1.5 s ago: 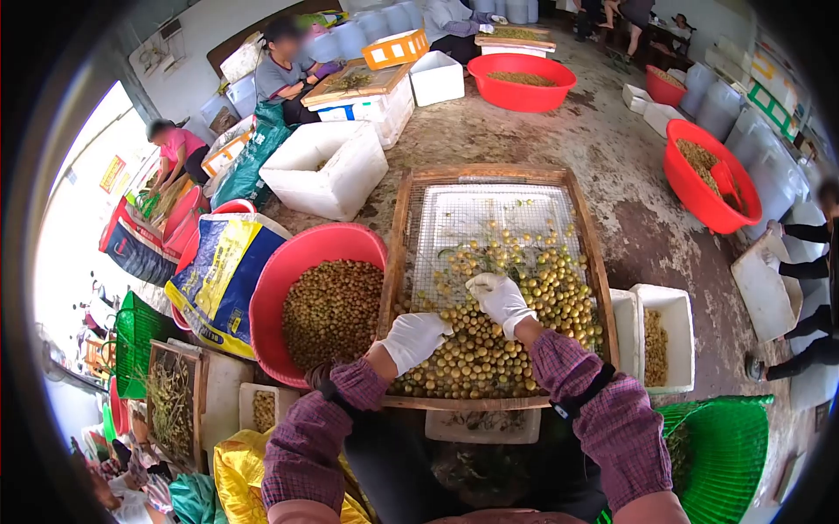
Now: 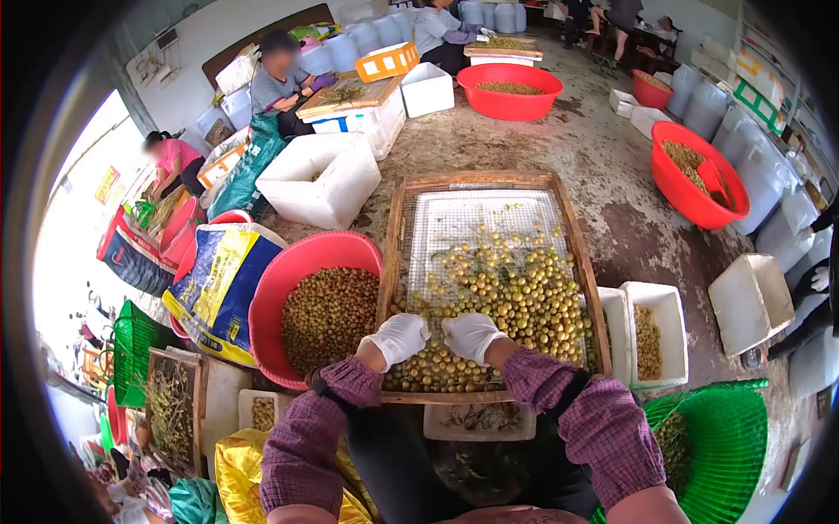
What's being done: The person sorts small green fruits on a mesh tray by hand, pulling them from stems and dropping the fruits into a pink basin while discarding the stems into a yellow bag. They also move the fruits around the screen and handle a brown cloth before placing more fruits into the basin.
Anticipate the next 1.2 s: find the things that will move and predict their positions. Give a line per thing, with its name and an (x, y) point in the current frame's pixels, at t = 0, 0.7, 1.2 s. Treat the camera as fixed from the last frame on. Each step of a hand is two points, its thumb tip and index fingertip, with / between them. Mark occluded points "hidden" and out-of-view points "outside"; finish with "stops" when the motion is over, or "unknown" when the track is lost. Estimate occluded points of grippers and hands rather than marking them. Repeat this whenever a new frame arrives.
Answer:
pile of small yellow-green fruits: (498, 314) (516, 313) (534, 303)
left hand: (424, 339)/(425, 338) (436, 339)/(424, 336) (455, 317)/(449, 325)
right hand: (447, 342)/(453, 333) (483, 318)/(483, 318) (455, 331)/(454, 330)

